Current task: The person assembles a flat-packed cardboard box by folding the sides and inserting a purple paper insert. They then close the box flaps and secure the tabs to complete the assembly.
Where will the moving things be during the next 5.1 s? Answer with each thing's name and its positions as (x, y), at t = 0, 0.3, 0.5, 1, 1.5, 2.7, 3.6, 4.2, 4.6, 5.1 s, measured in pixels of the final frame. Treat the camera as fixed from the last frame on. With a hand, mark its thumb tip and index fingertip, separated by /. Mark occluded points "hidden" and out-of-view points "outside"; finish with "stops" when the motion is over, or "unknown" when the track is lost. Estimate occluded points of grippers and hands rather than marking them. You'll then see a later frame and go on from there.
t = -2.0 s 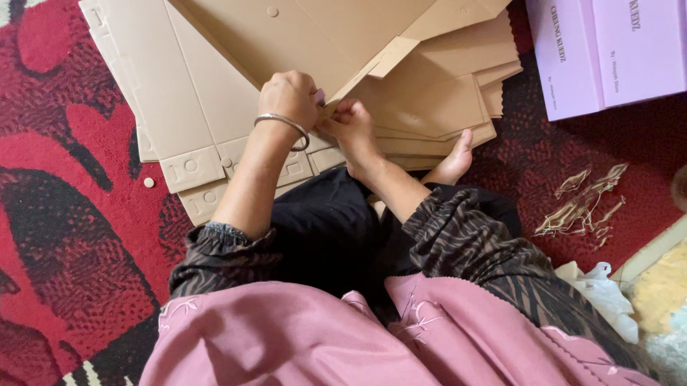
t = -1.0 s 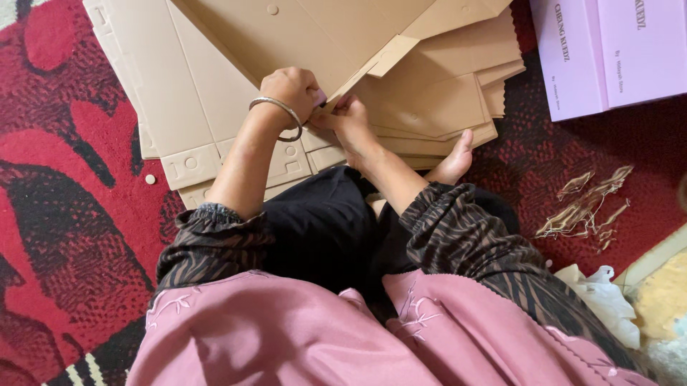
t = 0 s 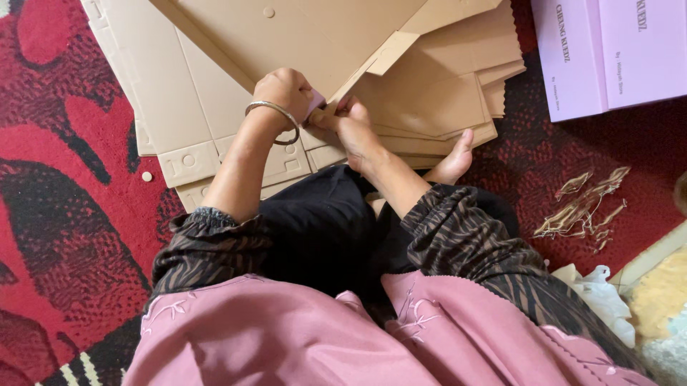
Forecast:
brown and purple folding cardboard box: (319, 32) (318, 33) (317, 35) (313, 37) (307, 38) (306, 38) (306, 39) (306, 40) stops
left hand: (306, 91)/(306, 92) (304, 92)/(304, 91) (304, 90)/(306, 90) (308, 94)/(313, 94) (307, 96)/(311, 97) (315, 94)/(313, 97) (300, 114)/(317, 94) (297, 106)/(314, 90) (304, 107)/(310, 99) (306, 108)/(311, 105)

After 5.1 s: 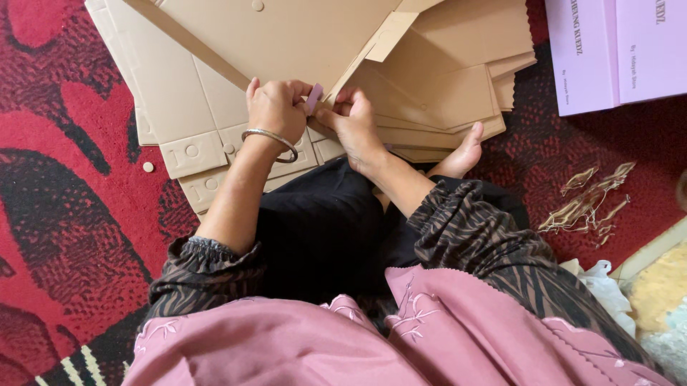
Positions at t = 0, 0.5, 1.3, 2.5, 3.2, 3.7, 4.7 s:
brown and purple folding cardboard box: (306, 30) (304, 31) (300, 29) (302, 27) (305, 23) (309, 27) (390, 40)
left hand: (310, 98)/(315, 95) (313, 99)/(319, 98) (307, 109)/(322, 96) (306, 108)/(303, 105) (313, 110)/(304, 113) (314, 111)/(313, 110) (330, 156)/(338, 151)
right hand: (319, 110)/(335, 97) (322, 110)/(341, 98) (322, 110)/(337, 96) (314, 117)/(333, 99) (328, 112)/(324, 95) (343, 117)/(334, 102) (355, 148)/(352, 148)

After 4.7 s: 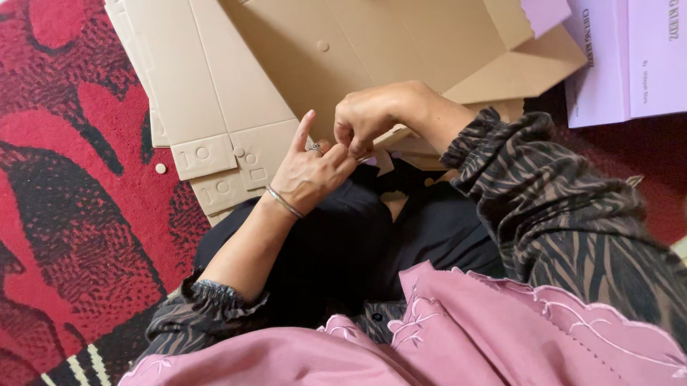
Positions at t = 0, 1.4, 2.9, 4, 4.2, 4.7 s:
brown and purple folding cardboard box: (403, 48) (425, 62) (432, 61) stops
left hand: (339, 161)/(347, 157) (343, 164)/(345, 167) (344, 149)/(341, 154) (335, 158)/(338, 162) (335, 156)/(335, 163) (330, 150)/(333, 153)
right hand: (364, 154)/(360, 153) (352, 163)/(355, 156) (352, 153)/(355, 153) (348, 148)/(351, 151) (348, 153)/(348, 157) (346, 130)/(344, 124)

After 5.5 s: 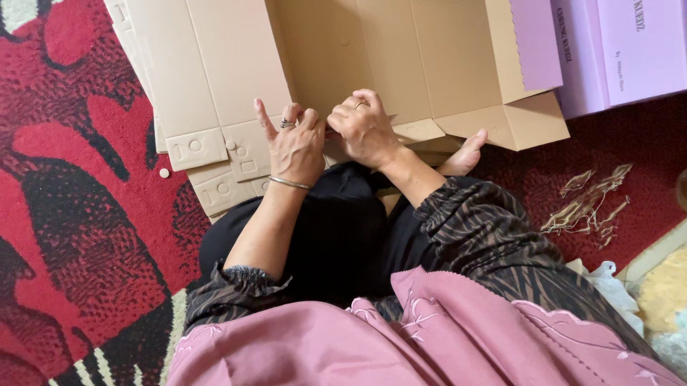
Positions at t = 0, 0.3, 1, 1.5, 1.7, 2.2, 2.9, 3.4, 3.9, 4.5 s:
brown and purple folding cardboard box: (411, 59) (409, 57) (406, 48) (399, 40) (373, 30) (364, 28) (364, 33) (356, 28) (342, 22) (331, 26)
left hand: (311, 133)/(319, 129) (308, 126)/(313, 124) (304, 123)/(309, 120) (291, 121)/(296, 113) (291, 123)/(290, 107) (309, 95)/(306, 100) (311, 108)/(317, 113) (318, 109)/(321, 112) (262, 80)/(211, 53) (265, 97)/(245, 70)
right hand: (336, 131)/(337, 128) (331, 122)/(327, 120) (410, 163)/(407, 116) (406, 115)/(401, 104) (395, 102)/(390, 95) (389, 97)/(383, 91) (370, 99)/(372, 98) (360, 103)/(361, 91) (404, 67)/(403, 49) (393, 83)/(405, 28)

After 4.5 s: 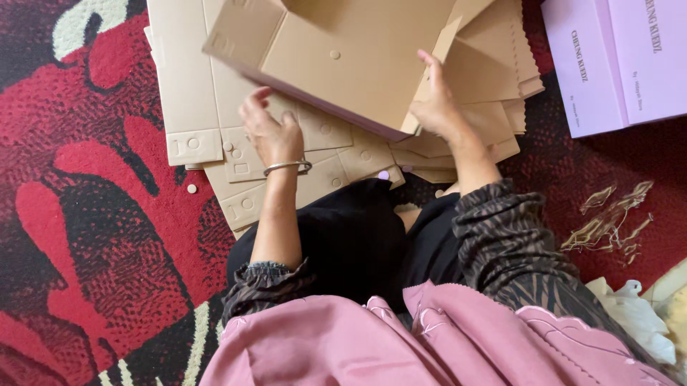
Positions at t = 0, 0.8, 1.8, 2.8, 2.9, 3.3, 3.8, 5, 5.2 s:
brown and purple folding cardboard box: (349, 48) (362, 62) (303, 69) (285, 91) (285, 91) (285, 86) (286, 82) (249, 81) (258, 83)
left hand: (284, 116)/(267, 90) (247, 140)/(242, 100) (345, 153)/(367, 136) (344, 155)/(322, 118) (345, 156)/(321, 118) (328, 156)/(322, 112) (286, 159)/(283, 140) (324, 123)/(317, 114) (326, 135)/(319, 127)
right hand: (408, 101)/(420, 50) (361, 137)/(351, 141) (473, 105)/(437, 80) (384, 157)/(385, 125) (384, 159)/(384, 124) (380, 146)/(369, 114) (395, 146)/(383, 136) (424, 127)/(420, 114) (403, 114)/(427, 107)

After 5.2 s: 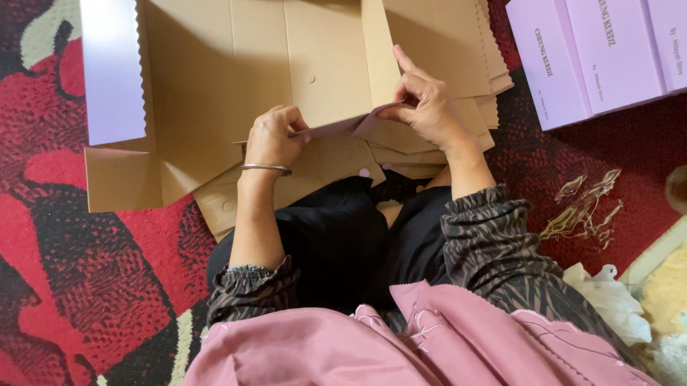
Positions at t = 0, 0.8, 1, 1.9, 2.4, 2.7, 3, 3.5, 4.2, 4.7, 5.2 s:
brown and purple folding cardboard box: (236, 88) (232, 97) (232, 110) (211, 158) (211, 158) (210, 160) (201, 158) (193, 157) (184, 152) (181, 151) (177, 148)
left hand: (307, 137)/(300, 130) (311, 125)/(304, 124) (314, 132)/(304, 130) (311, 144)/(315, 134) (312, 151)/(316, 145) (334, 153)/(337, 149) (336, 137)/(339, 133) (328, 134)/(336, 118) (341, 139)/(326, 116) (337, 135)/(334, 139) (338, 134)/(327, 146)
right hand: (382, 114)/(405, 106) (391, 92)/(412, 94) (396, 83)/(414, 88) (376, 94)/(391, 99) (389, 83)/(397, 92) (377, 91)/(385, 94) (375, 119)/(351, 90) (351, 124)/(357, 95) (352, 142)/(336, 115) (339, 139)/(338, 114) (338, 152)/(349, 142)

